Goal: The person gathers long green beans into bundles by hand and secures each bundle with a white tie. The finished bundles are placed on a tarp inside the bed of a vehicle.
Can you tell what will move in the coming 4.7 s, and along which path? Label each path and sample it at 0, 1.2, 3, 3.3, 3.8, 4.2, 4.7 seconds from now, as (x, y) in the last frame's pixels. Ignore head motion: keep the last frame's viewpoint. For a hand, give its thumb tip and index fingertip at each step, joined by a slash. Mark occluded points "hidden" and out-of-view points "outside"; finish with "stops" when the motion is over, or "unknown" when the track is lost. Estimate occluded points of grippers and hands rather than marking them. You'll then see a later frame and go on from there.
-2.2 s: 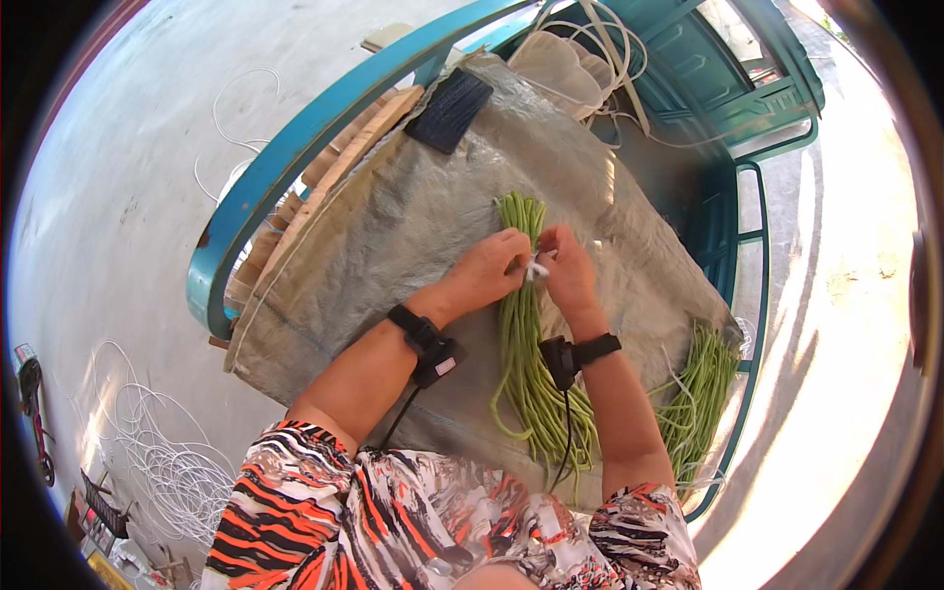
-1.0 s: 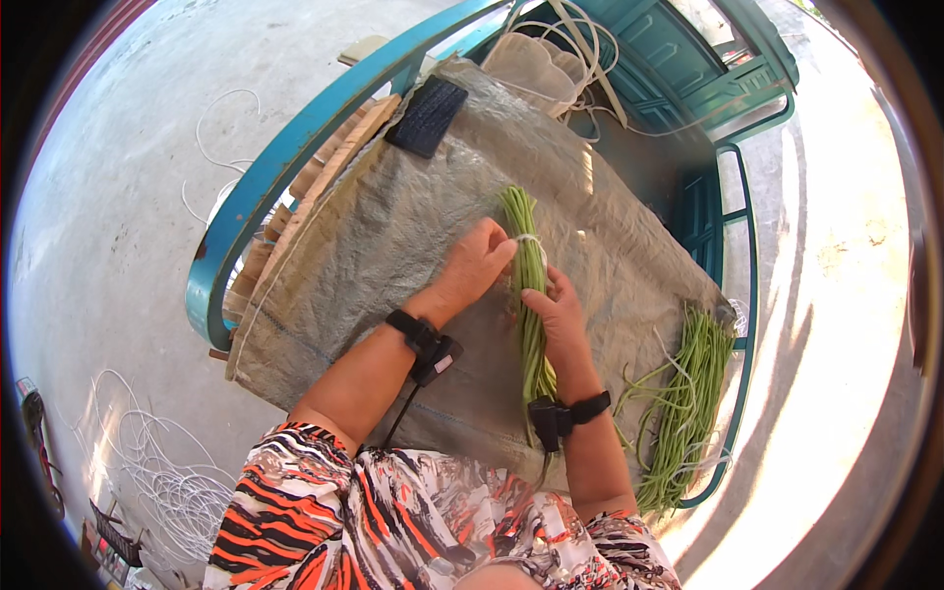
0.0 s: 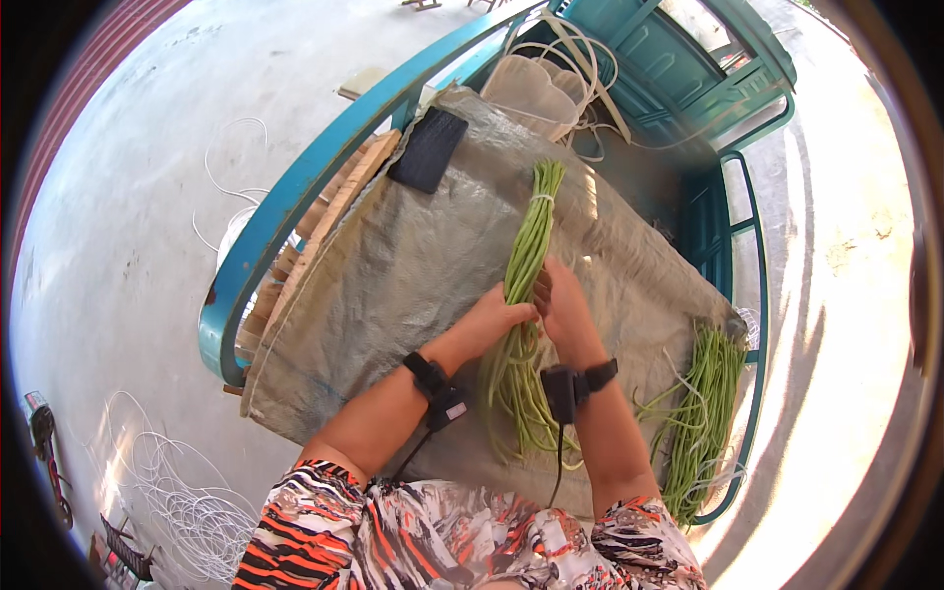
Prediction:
bundle of long green beans: (521, 295) (521, 294) (526, 290) (539, 291) (529, 308) (507, 317) (503, 310)
white tie: (543, 199) (546, 199) (587, 199) (587, 196) (558, 198) (521, 202) (524, 205)
left hand: (540, 306)/(545, 292) (538, 306)/(536, 290) (489, 240)/(540, 256) (518, 261)/(548, 280) (546, 335)/(548, 330) (526, 317)/(530, 317) (531, 310)/(526, 312)
right hand: (550, 253)/(532, 253) (536, 248)/(544, 258) (509, 283)/(521, 256) (532, 274)/(542, 252) (536, 266)/(536, 253) (534, 344)/(538, 339) (526, 382)/(537, 377)

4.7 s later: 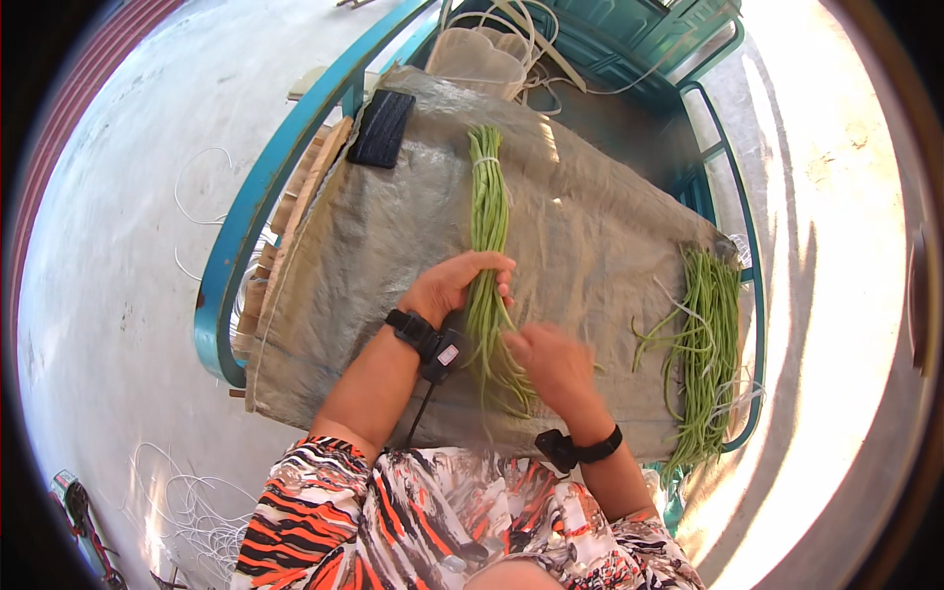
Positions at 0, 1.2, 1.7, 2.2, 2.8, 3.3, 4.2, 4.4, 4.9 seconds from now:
bundle of long green beans: (485, 265) (501, 260) (487, 261) (493, 261) (497, 265) (497, 264) (502, 266) stops
white tie: (485, 161) (518, 161) (514, 158) (519, 163) stops
white tie: (680, 307) (680, 307) (680, 307) (684, 304) (649, 260) (601, 252) (473, 237) (471, 231) (484, 236)
left hand: (512, 260)/(509, 263) (515, 259)/(517, 262) (510, 259)/(506, 263) (510, 261)/(509, 265) (513, 263)/(515, 266) (517, 260)/(519, 264) (522, 267)/(520, 275) (523, 267)/(526, 274) (527, 266)/(529, 262)
right hand: (520, 331)/(531, 325) (493, 183)/(497, 190) (598, 288)/(604, 274) (685, 325)/(691, 319) (642, 273)/(640, 273) (511, 260)/(501, 258) (523, 254)/(516, 261) (525, 257)/(519, 266) (542, 259)/(532, 249)

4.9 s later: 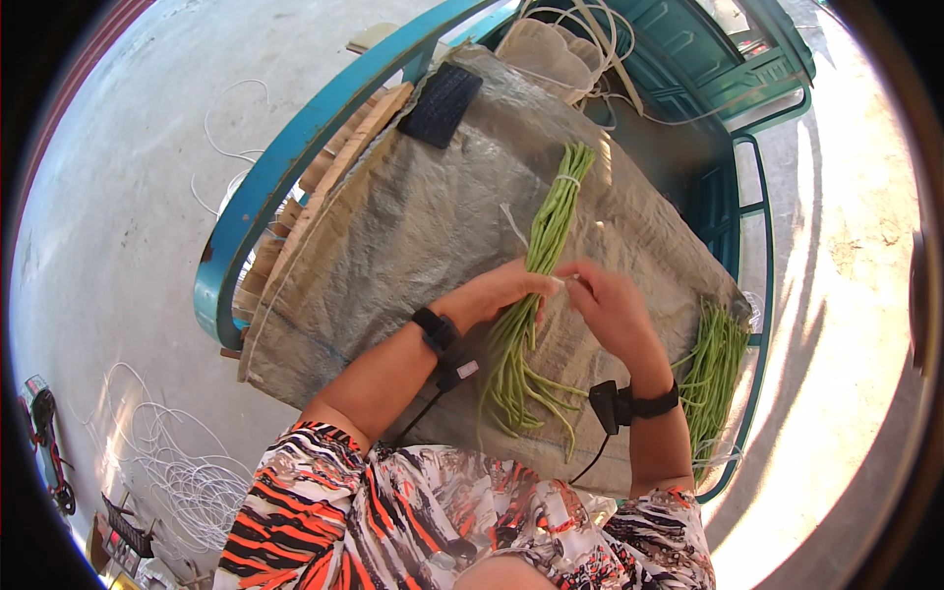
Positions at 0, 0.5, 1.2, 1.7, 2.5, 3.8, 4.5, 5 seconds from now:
bundle of long green beans: (533, 280) (532, 278) (540, 272) (535, 272) (531, 275) (549, 270) (551, 277) (542, 280)
white tie: (528, 248) (512, 234) (516, 231) (534, 236) (557, 264) (563, 269) (563, 276) (567, 278)
left hand: (556, 283)/(557, 278) (557, 256)/(557, 275) (555, 238)/(572, 256) (556, 238)/(573, 256) (549, 241)/(555, 275) (538, 244)/(548, 276) (540, 259)/(533, 230) (538, 279)/(552, 262)
right hand: (575, 282)/(566, 268) (586, 219)/(587, 202) (547, 263)/(498, 237) (560, 278)/(520, 257) (580, 262)/(577, 263) (570, 255)/(568, 265) (590, 264)/(583, 267) (588, 267)/(581, 269)

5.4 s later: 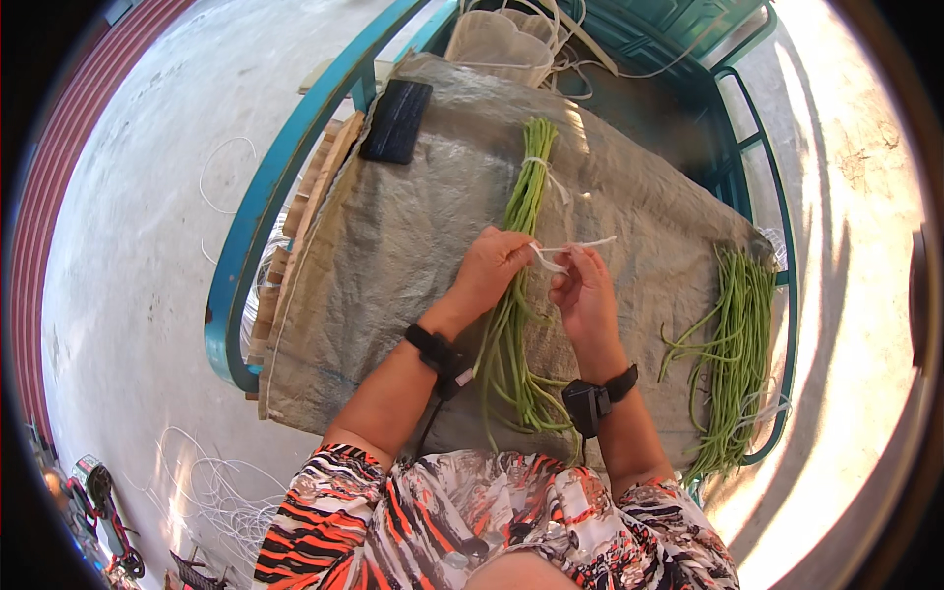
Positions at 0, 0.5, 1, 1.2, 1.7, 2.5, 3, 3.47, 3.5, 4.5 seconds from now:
bundle of long green beans: (512, 276) (512, 276) (512, 276) (512, 276) (512, 276) (521, 266) (543, 266) (520, 242) (520, 243) (528, 252)
white tie: (535, 161) (535, 161) (535, 161) (535, 161) (535, 161) (537, 165) (551, 154) (532, 130) (533, 129) (542, 135)
white tie: (546, 258) (537, 269) (526, 257) (526, 256) (540, 269) (550, 256) (556, 247) (527, 212) stops
left hand: (528, 248)/(532, 243) (520, 258)/(520, 253) (519, 245)/(524, 242) (520, 245)/(522, 243) (522, 257)/(525, 254) (540, 255)/(520, 216) (530, 232)/(505, 211) (543, 263)/(543, 250) (543, 263)/(543, 251) (536, 273)/(517, 233)
right hand: (577, 248)/(569, 250) (554, 268)/(549, 257) (532, 246)/(524, 237) (533, 248)/(530, 240) (547, 244)/(550, 242) (555, 220)/(557, 218) (549, 204)/(546, 198) (531, 166)/(519, 171) (533, 166)/(520, 172) (507, 310)/(487, 311)

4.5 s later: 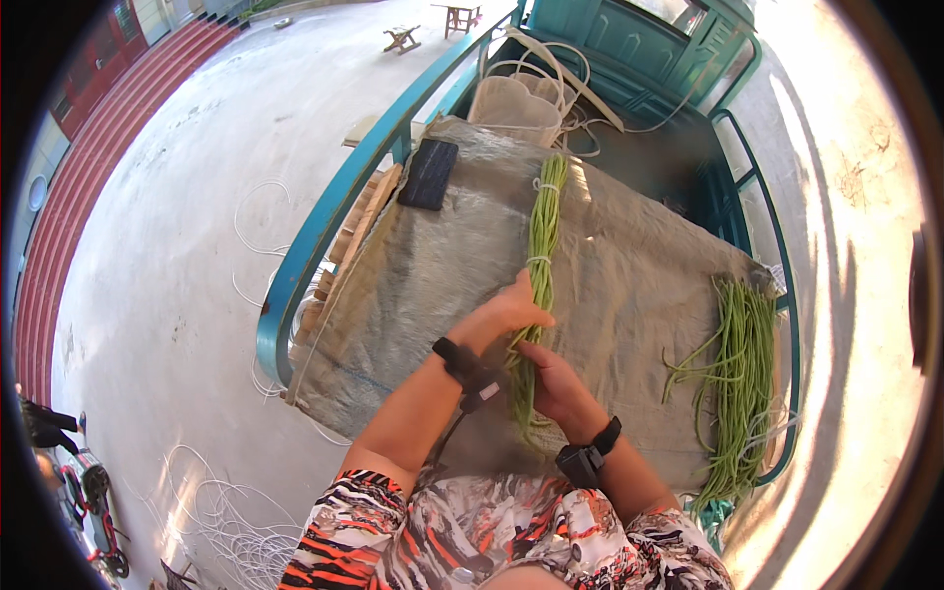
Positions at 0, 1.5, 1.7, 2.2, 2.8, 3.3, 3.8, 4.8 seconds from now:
bundle of long green beans: (538, 288) (511, 288) (511, 292) (503, 290) (513, 278) stops
white tie: (538, 261) (520, 254) (522, 257) (516, 251) (524, 260) stops
small bunch of long green beans: hidden (674, 366) (674, 366) (674, 366) (670, 358) (666, 381) (595, 397) (601, 387)
left hand: (547, 312)/(529, 278) (508, 319)/(491, 285) (502, 340)/(483, 305) (496, 350)/(475, 319) (538, 360)/(527, 322) (609, 369)/(600, 363) (580, 313)/(579, 307) (544, 277)/(553, 267)
right hand: (520, 342)/(503, 344) (514, 385)/(514, 370) (498, 386)/(503, 377) (529, 415)/(523, 398) (665, 360)/(669, 343) (670, 355)/(669, 352) (611, 440)/(603, 436) (651, 440)/(645, 435)

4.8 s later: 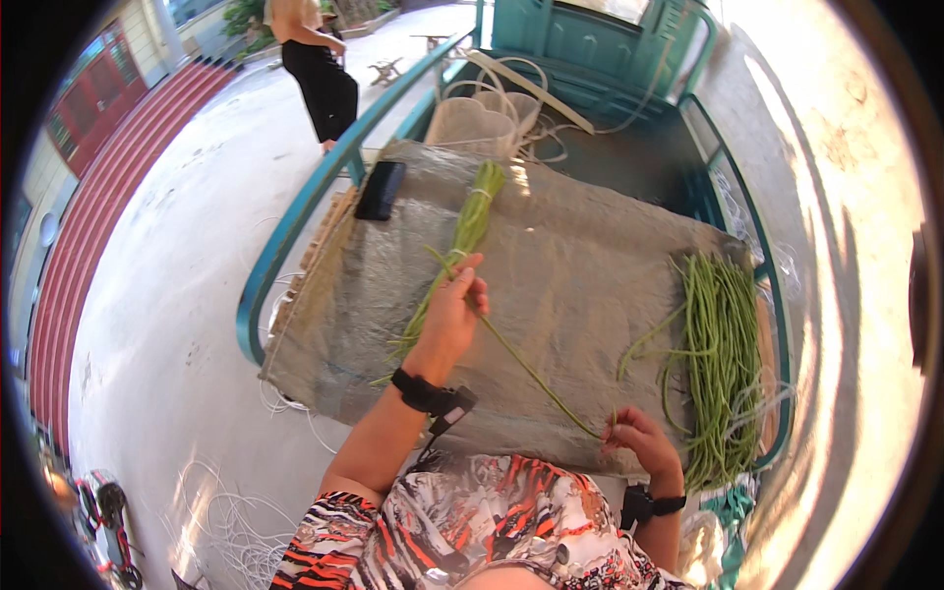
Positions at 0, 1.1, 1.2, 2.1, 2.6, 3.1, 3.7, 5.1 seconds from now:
small bunch of long green beans: (524, 364) (513, 384) (512, 386) (520, 360) (507, 346) (520, 354) (535, 371) (532, 357)
left hand: (470, 266)/(482, 258) (500, 302)/(518, 309) (501, 302)/(519, 310) (500, 298)/(506, 314) (499, 300)/(513, 310) (512, 296)/(533, 299) (503, 298)/(522, 298) (507, 295)/(529, 295)
right hand: (614, 431)/(608, 426) (562, 373)/(561, 345) (553, 381)/(549, 350) (567, 401)/(561, 381) (520, 364)/(529, 343) (532, 374)/(538, 377) (671, 362)/(682, 357) (569, 397)/(570, 380)

